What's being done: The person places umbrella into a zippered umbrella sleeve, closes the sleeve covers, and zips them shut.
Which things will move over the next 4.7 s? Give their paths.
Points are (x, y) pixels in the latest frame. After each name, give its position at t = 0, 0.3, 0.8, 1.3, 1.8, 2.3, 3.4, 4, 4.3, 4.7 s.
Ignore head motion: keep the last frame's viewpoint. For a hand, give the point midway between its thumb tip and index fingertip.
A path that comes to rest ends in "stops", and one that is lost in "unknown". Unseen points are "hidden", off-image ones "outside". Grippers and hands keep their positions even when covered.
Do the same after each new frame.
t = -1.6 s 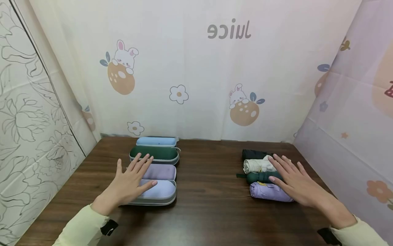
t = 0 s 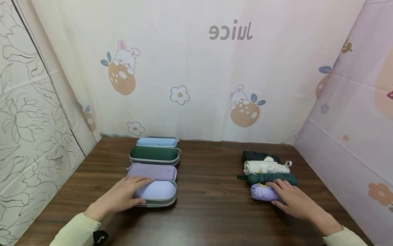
rounded light lavender zippered case: (150, 193) (150, 193) (152, 191) (174, 180) (201, 175) (211, 178) (208, 180) stops
folded purple umbrella: (273, 193) (273, 193) (273, 193) (273, 193) (273, 193) (273, 193) (273, 193) (271, 193) (264, 190) (250, 185)
left hand: (155, 192) (155, 190) (161, 185) (184, 174) (212, 168) (224, 170) stops
right hand: (276, 195) (275, 194) (275, 194) (275, 194) (275, 195) (276, 197) (276, 195) (274, 193) (267, 189) (253, 184)

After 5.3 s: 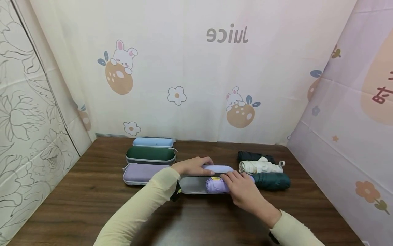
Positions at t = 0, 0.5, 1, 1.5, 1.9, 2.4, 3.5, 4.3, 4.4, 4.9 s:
folded purple umbrella: (230, 184) (216, 184) (209, 186) (208, 186) (209, 188) (209, 188) hidden hidden hidden hidden
left hand: (220, 170) (220, 169) (222, 169) (221, 169) (222, 172) (210, 181) (202, 176) (204, 176) (204, 176) (200, 174)
right hand: (230, 183) (218, 184) (212, 184) (218, 184) (230, 168) (228, 177) (212, 185) stops

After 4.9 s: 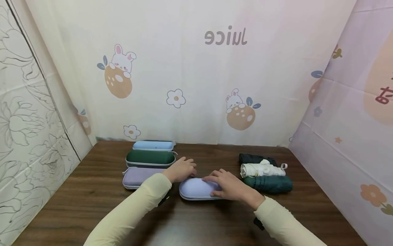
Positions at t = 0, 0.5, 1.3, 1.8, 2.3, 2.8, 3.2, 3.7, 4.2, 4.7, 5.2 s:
left hand: (200, 178) (186, 179) (181, 185) (191, 185) (190, 186) (192, 185) (193, 187) (193, 190) (183, 191) stops
right hand: (212, 189) (212, 189) (213, 186) (214, 185) (214, 191) (215, 195) (212, 196) (211, 194) (215, 188) stops

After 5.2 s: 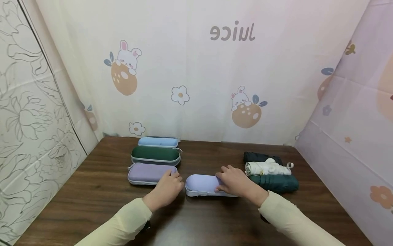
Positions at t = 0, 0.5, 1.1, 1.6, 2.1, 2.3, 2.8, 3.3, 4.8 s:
rounded light lavender zippered case: (212, 185) (213, 185) (214, 186) (216, 186) (215, 182) (215, 174) (214, 154) (214, 143) (210, 146)
left hand: (185, 187) (191, 194) (190, 190) (195, 183) (194, 178) (194, 171) (195, 151) (199, 141) (201, 143)
right hand: (222, 186) (222, 187) (229, 186) (240, 188) (239, 184) (239, 176) (238, 156) (237, 145) (231, 148)

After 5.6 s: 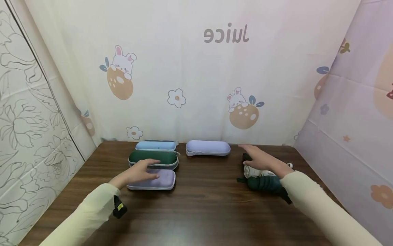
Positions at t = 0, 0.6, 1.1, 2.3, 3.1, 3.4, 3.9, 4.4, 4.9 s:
rectangular mauve zippered case: (151, 179) (151, 179) (151, 179) (155, 182) (185, 181) (198, 183) (202, 184) stops
left hand: (165, 169) (155, 181) (153, 180) (159, 177) (189, 173) (202, 174) (206, 175) stops
right hand: (247, 154) (267, 178) (274, 185) (274, 185) (274, 185) (274, 186) (274, 187) (273, 186) (266, 188)

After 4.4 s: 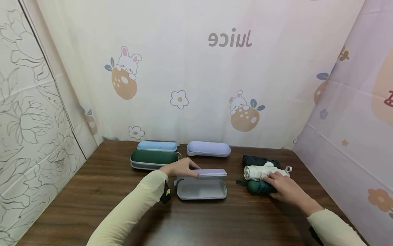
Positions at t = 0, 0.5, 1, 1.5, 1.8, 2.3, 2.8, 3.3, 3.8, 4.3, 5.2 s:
rectangular mauve zippered case: (202, 184) (202, 184) (204, 185) (206, 185) (208, 185) (209, 185) (210, 185) (209, 186) (210, 187) (210, 189) (210, 191)
folded dark green umbrella: (271, 187) (264, 188) (249, 188) (234, 189) (227, 189) (217, 189) (211, 190) (209, 191) (209, 193) (209, 193) hidden
left hand: (206, 175) (207, 174) (209, 175) (212, 176) (213, 175) (214, 175) (216, 175) (215, 175) (215, 176) (216, 183) (213, 193)
right hand: (273, 188) (266, 190) (251, 190) (235, 191) (228, 191) (217, 188) (212, 189) (210, 191) (220, 182) (231, 179) (229, 190)

